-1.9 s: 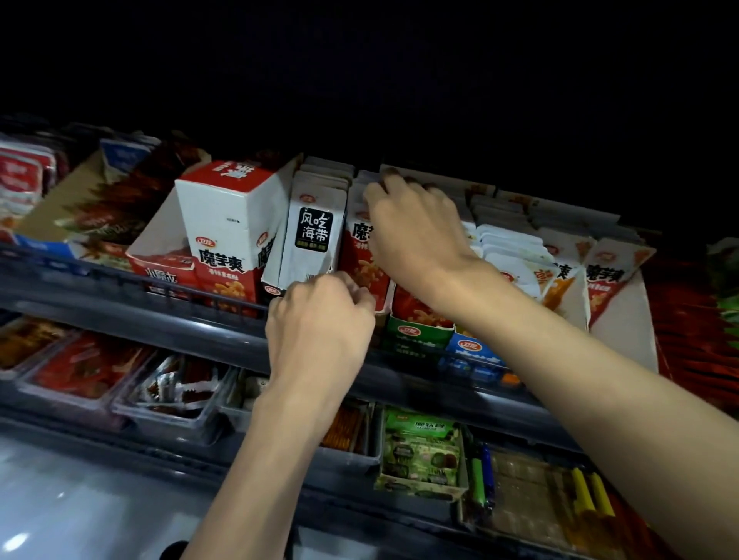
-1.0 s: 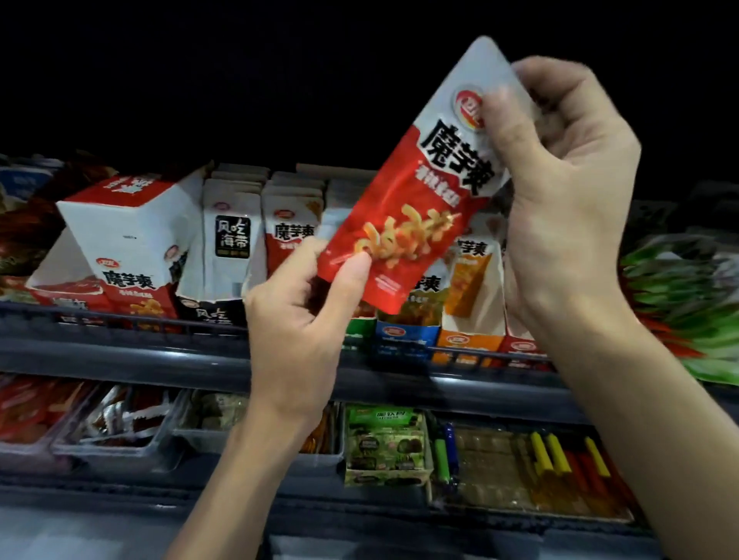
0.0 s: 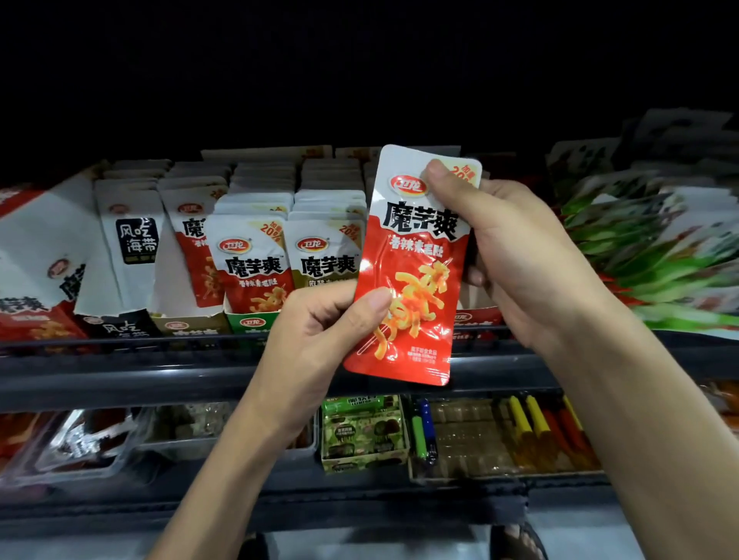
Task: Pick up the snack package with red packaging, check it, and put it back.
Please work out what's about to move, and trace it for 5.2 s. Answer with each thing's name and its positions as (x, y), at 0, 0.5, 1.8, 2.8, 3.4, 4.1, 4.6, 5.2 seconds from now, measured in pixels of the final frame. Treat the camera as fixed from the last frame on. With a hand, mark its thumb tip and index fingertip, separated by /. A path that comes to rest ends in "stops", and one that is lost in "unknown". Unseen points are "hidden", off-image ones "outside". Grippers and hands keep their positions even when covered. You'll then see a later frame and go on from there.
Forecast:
red and white snack packet: (413, 263) (419, 252) (486, 176) (457, 234) (449, 233) (454, 219) (446, 230) (446, 230)
left hand: (385, 299)/(404, 322) (414, 325)/(422, 315) (440, 323)/(441, 301) (440, 321)/(444, 296) (442, 322)/(445, 294) (443, 320)/(448, 293) (431, 311)/(440, 295) (182, 266)/(194, 264)
right hand: (434, 168)/(418, 213) (437, 161)/(418, 192) (513, 142)/(517, 136) (484, 207)/(485, 182) (478, 237)/(463, 221) (453, 265)/(439, 250) (470, 240)/(445, 229) (316, 233)/(295, 226)

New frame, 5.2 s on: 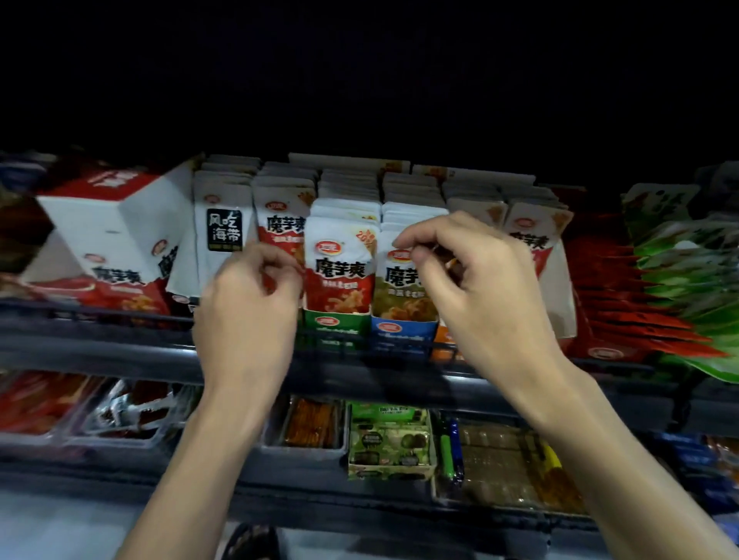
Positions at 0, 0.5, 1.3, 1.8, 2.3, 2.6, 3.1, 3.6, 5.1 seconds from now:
red and white snack packet: (283, 226) (283, 226) (272, 236) (350, 143) (482, 239) (527, 254) (635, 173) (595, 206) (524, 260)
left hand: (286, 261)/(296, 260) (270, 283)/(273, 290) (268, 273)/(261, 267) (303, 228)/(306, 242) (461, 301)/(443, 331) (498, 314)/(461, 359) (512, 323)/(508, 317) (507, 343)/(513, 325) (516, 345)/(519, 319)
right hand: (421, 247)/(401, 238) (282, 210)/(273, 181) (281, 177)/(276, 174) (407, 41)/(410, 42) (505, 177)/(497, 194) (550, 190)/(537, 199) (631, 171)/(656, 151) (614, 195)/(704, 133) (550, 269)/(531, 251)

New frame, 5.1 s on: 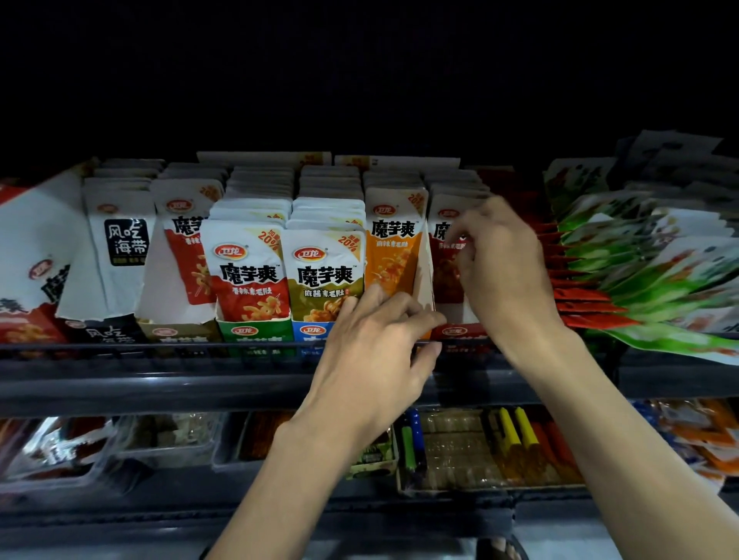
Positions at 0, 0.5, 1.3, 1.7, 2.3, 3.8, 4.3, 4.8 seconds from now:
red and white snack packet: (187, 240) (187, 240) (187, 240) (187, 240) (174, 247) (139, 227) (116, 109) (361, 218)
left hand: (438, 335)/(442, 307) (437, 334)/(446, 308) (189, 258)/(204, 249) (152, 314)/(179, 306) (155, 297)/(173, 302) (147, 276)/(135, 265) (95, 218)/(76, 195) (336, 297)/(324, 311)
right hand: (473, 252)/(454, 235) (438, 294)/(439, 270) (375, 246)/(345, 249) (155, 226)/(150, 185) (190, 201)/(171, 180) (140, 153)/(121, 128) (200, 7)/(208, 0) (413, 145)/(406, 162)

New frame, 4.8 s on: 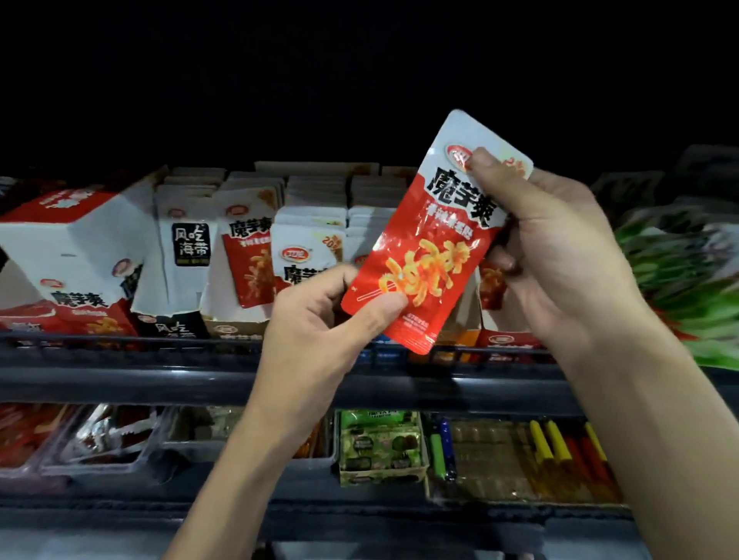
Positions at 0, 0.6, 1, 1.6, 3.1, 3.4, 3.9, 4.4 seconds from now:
red and white snack packet: (439, 231) (493, 235) (576, 182) (503, 248) (495, 238) stops
left hand: (408, 303)/(399, 316) (462, 305)/(458, 308) (466, 320)/(465, 310) (483, 347)/(489, 320) (484, 345)/(492, 317) (451, 327)/(466, 311) (253, 291)/(250, 287) (223, 299)/(230, 305)
right hand: (482, 162)/(471, 178) (514, 181)/(507, 192) (597, 152)/(599, 143) (521, 240)/(533, 181) (503, 276)/(488, 252) (487, 251)/(469, 239) (311, 229)/(295, 207) (237, 208)/(222, 189)

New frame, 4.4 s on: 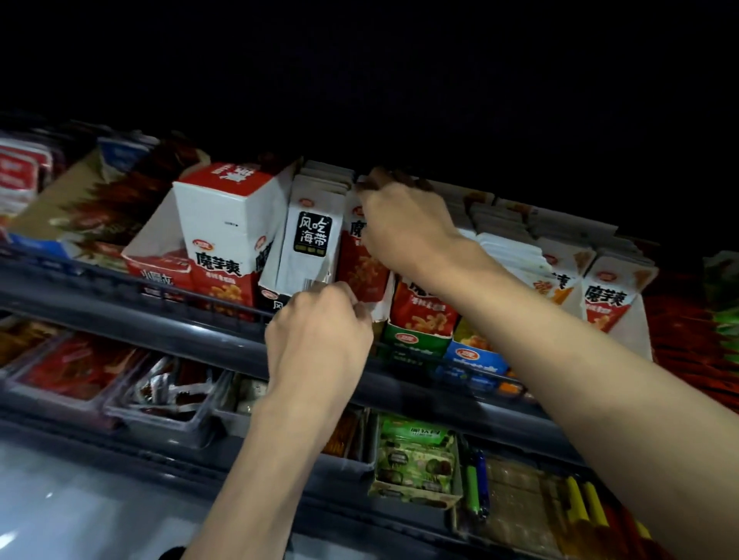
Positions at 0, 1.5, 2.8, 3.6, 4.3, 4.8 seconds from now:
red and white snack packet: (363, 242) (607, 298) (630, 305) (603, 307) (622, 295) (622, 295)
left hand: (355, 294)/(351, 300) (578, 357)/(554, 371) (583, 384)/(593, 371) (597, 387)/(601, 364) (525, 318)/(546, 315) (357, 291)/(357, 290)
right hand: (378, 212)/(362, 191) (646, 254)/(627, 257) (654, 308)/(691, 251) (631, 332)/(627, 298) (629, 316)/(601, 310) (397, 240)/(383, 203)

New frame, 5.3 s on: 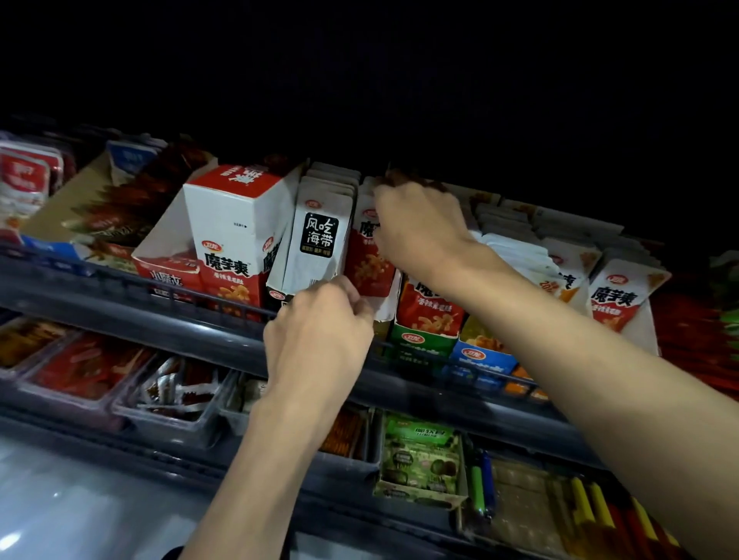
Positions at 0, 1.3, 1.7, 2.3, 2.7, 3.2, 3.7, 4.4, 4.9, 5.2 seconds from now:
red and white snack packet: (369, 242) (600, 310) (626, 323) outside (692, 295) (607, 312) (599, 308) (606, 308) stops
left hand: (358, 290)/(356, 295) (584, 381)/(586, 384) (621, 398)/(621, 408) (600, 367)/(594, 366) (598, 403)/(601, 372) (604, 403)/(606, 368) (608, 402)/(610, 364) (607, 402)/(609, 366) (598, 394)/(608, 367) (593, 388)/(610, 367)
right hand: (391, 215)/(379, 201) (658, 248)/(637, 247) (675, 257)/(657, 261) outside (723, 284)/outside (633, 334)/(650, 271) (618, 336)/(645, 272) (659, 354)/(657, 272) (621, 354)/(589, 346) (603, 357)/(576, 347)

